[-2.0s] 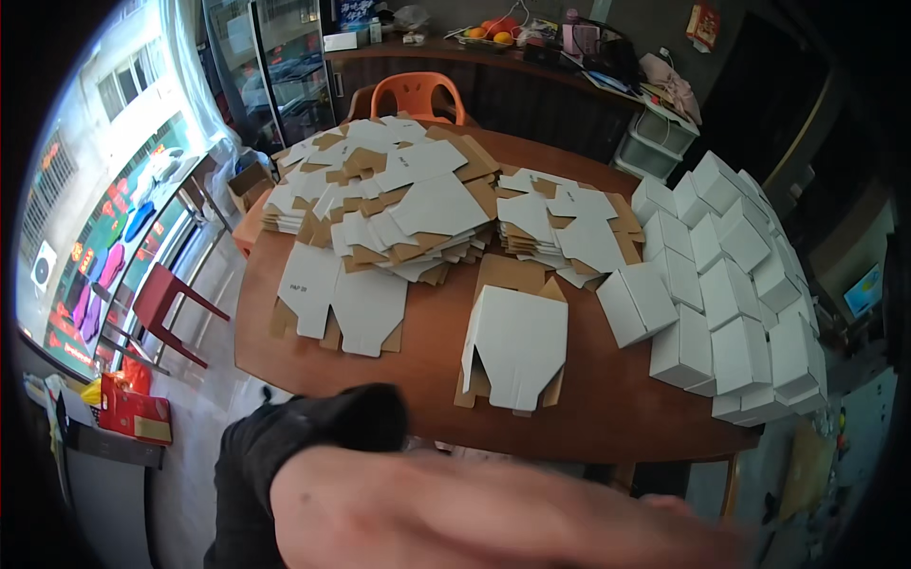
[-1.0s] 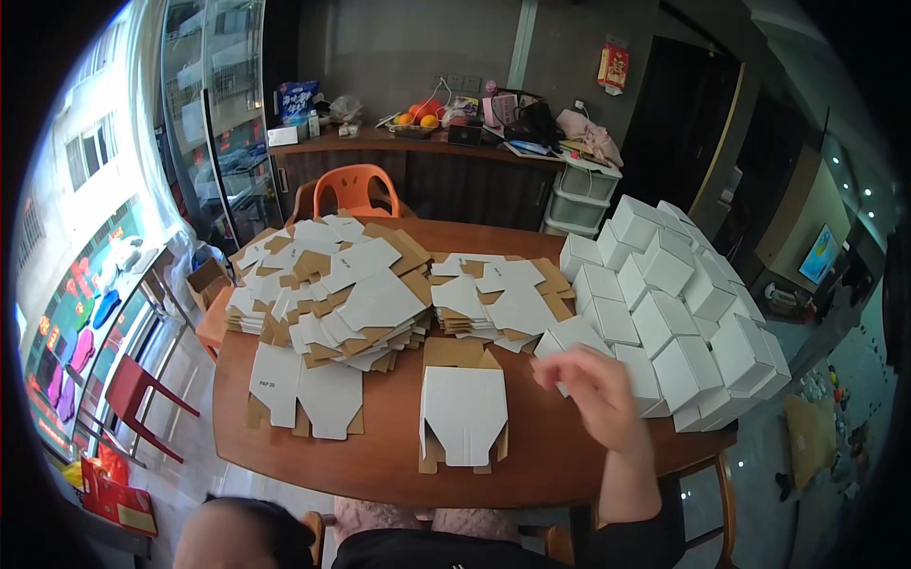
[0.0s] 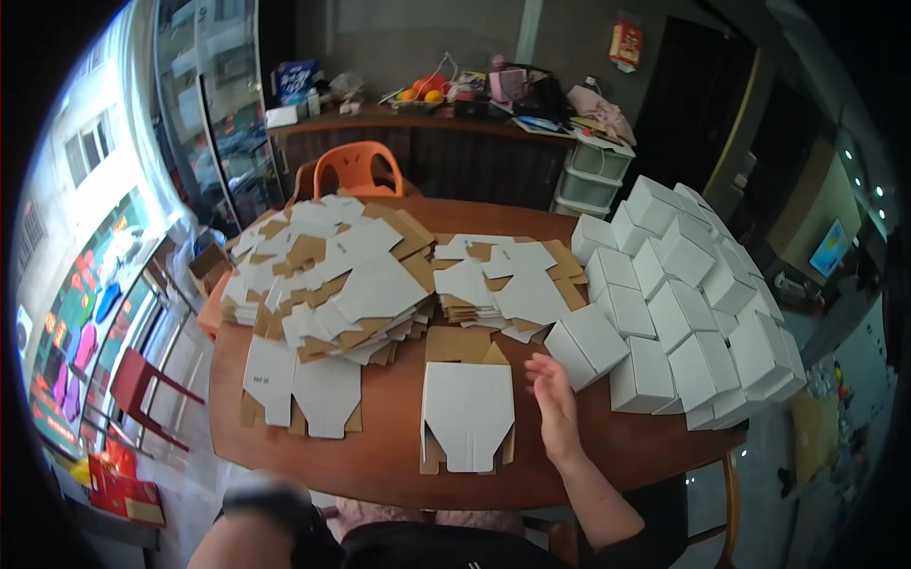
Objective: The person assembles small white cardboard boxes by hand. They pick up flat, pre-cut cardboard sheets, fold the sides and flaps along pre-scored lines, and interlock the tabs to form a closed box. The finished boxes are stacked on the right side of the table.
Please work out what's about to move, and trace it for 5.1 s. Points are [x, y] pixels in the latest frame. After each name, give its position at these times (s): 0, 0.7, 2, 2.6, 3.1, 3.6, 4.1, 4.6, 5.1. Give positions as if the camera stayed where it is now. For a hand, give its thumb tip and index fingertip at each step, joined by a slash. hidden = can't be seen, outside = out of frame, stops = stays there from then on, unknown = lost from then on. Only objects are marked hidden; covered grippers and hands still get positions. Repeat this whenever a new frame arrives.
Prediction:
white cardboard box: [468, 404] [459, 430] [458, 410] [454, 413] [452, 418] [456, 416] [453, 411] [456, 411] [454, 419]
right hand: [534, 373]/[524, 355] [499, 394]/[477, 367] [502, 426]/[485, 385] [490, 403]/[477, 372] [493, 411]/[516, 344] [486, 400]/[485, 374] [487, 382]/[481, 357] [498, 381]/[480, 369] [486, 384]/[477, 388]

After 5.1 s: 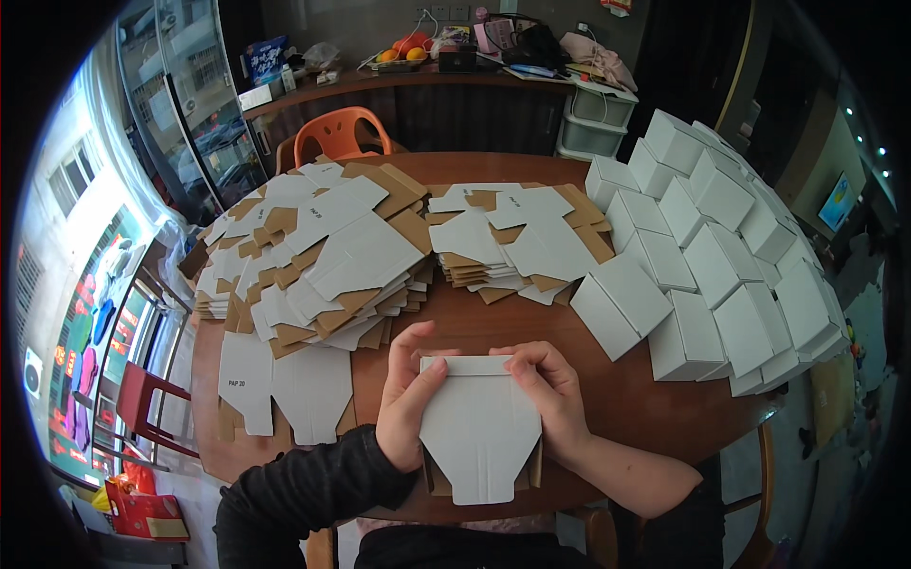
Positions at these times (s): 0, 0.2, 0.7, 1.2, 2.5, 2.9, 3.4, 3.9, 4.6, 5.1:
white cardboard box: [481, 413] [480, 415] [481, 420] [485, 424] [499, 414] [503, 416] [503, 417] [477, 393] [481, 405] [486, 410]
left hand: [441, 364]/[438, 354] [443, 371]/[442, 358] [444, 377]/[442, 370] [455, 402]/[447, 387] [488, 432]/[443, 328] [497, 446]/[447, 332] [493, 436]/[450, 338] [457, 393]/[437, 340] [448, 386]/[445, 342] [461, 409]/[445, 338]
right hand: [518, 363]/[507, 368] [519, 361]/[502, 356] [506, 372]/[489, 367] [507, 400]/[503, 386] [521, 385]/[520, 365] [530, 381]/[525, 368] [525, 383]/[519, 375] [552, 362]/[548, 315] [537, 369]/[523, 338] [552, 367]/[523, 361]

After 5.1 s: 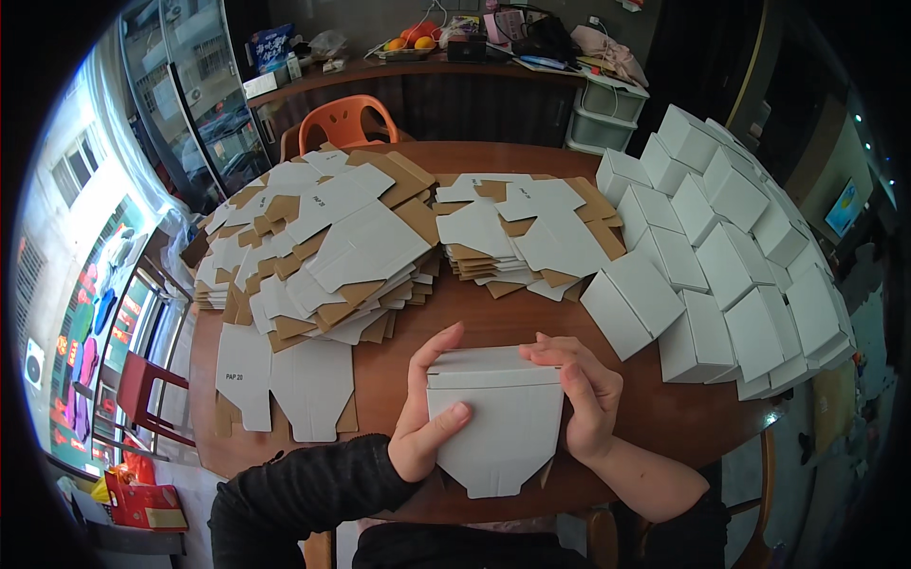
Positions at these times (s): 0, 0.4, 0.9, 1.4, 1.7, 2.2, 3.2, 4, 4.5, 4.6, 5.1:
white cardboard box: [494, 410] [494, 409] [493, 408] [476, 385] [508, 375] [486, 380] [495, 388] [494, 387] [490, 387] [491, 386] [482, 378]
left hand: [467, 408]/[452, 333] [463, 403]/[461, 356] [467, 404]/[465, 371] [401, 320]/[449, 319] [422, 344]/[448, 309] [405, 349]/[439, 321] [420, 368]/[449, 331] [427, 359]/[455, 337] [431, 358]/[452, 341] [432, 359]/[450, 341] [426, 348]/[437, 323]
right hand: [563, 366]/[533, 359] [567, 366]/[538, 357] [566, 367]/[543, 375] [565, 420]/[532, 309] [578, 335]/[542, 303] [553, 360]/[537, 340] [532, 372]/[504, 337] [523, 377]/[497, 342] [540, 365]/[509, 342] [541, 363]/[518, 336] [531, 345]/[505, 314]

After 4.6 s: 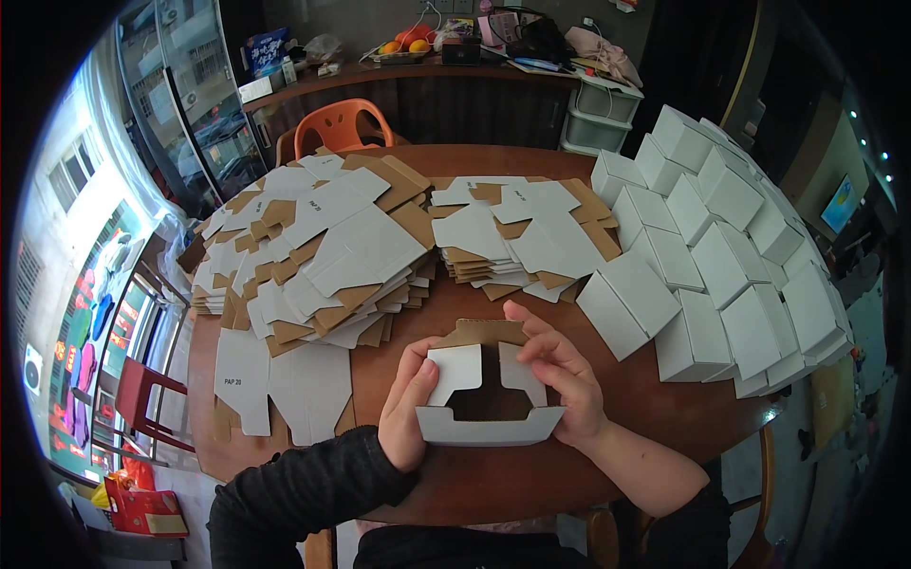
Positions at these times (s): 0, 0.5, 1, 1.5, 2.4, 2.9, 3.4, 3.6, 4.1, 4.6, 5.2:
white cardboard box: [488, 388] [480, 380] [482, 386] [484, 390] [488, 378] [490, 374] [481, 373] stops
left hand: [429, 362]/[447, 344] [423, 351]/[434, 326] [431, 367]/[445, 333] [438, 383]/[445, 338] [429, 381]/[435, 361] [435, 366]/[447, 348] [421, 364]/[446, 347] [412, 369]/[448, 343] [429, 371]/[415, 320] [433, 373]/[424, 311] [433, 361]/[427, 298]
right hand: [538, 364]/[515, 338] [528, 347]/[502, 316] [525, 357]/[502, 319] [521, 368]/[504, 324] [544, 350]/[548, 306] [537, 353]/[534, 338] [542, 388]/[503, 359] [543, 374]/[511, 348] [532, 367]/[537, 315] [528, 370]/[531, 313] [529, 364]/[527, 293]

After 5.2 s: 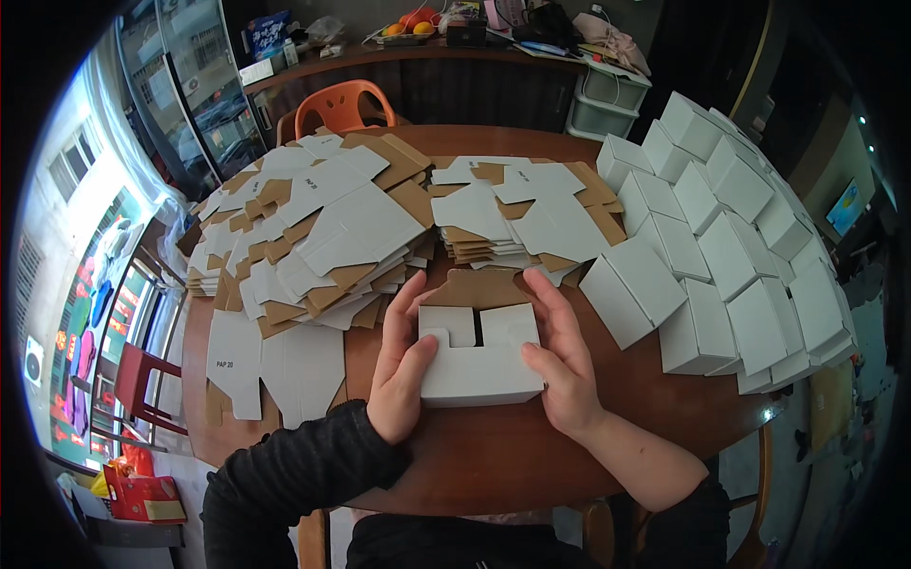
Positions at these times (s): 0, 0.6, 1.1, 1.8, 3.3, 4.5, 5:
white cardboard box: [480, 353] [482, 353] [481, 353] [480, 362] [486, 352] [501, 352] [514, 346]
left hand: [430, 344]/[425, 278] [432, 345]/[445, 311] [462, 366]/[445, 319] [464, 391]/[443, 332] [417, 355]/[407, 310] [454, 376]/[478, 325] [462, 368]/[446, 308]
right hand: [530, 349]/[530, 275] [534, 352]/[508, 325] [538, 353]/[503, 355] [533, 364]/[502, 369] [576, 316]/[565, 285] [559, 349]/[544, 321] [612, 420]/[556, 331]

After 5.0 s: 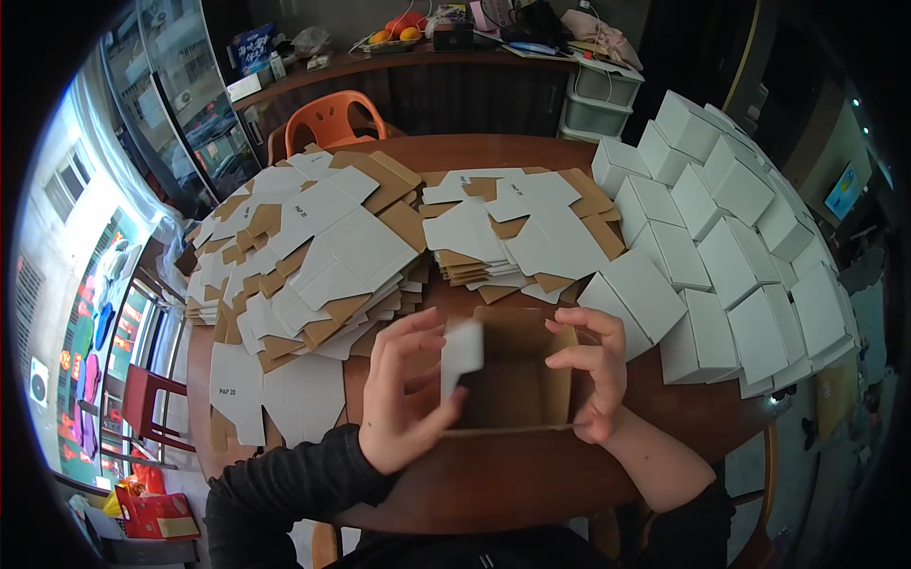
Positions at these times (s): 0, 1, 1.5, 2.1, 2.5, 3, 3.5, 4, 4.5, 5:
white cardboard box: [510, 374] [487, 379] [488, 378] [499, 370] stops
left hand: [460, 395]/[441, 338] [435, 389]/[419, 346] [445, 397]/[428, 321] [468, 405]/[442, 320] [468, 404]/[465, 332] [455, 391]/[468, 333] [456, 391]/[456, 321] [453, 391]/[474, 344] [458, 402]/[477, 386] [461, 402]/[481, 383]
right hand: [607, 446]/[552, 357] [541, 377]/[536, 346] [541, 387]/[526, 323] [549, 377]/[520, 313] [551, 378]/[521, 297] [552, 359]/[551, 271] [540, 340]/[537, 272] [544, 350]/[520, 347] [539, 388]/[513, 386] [512, 431]/[514, 387]

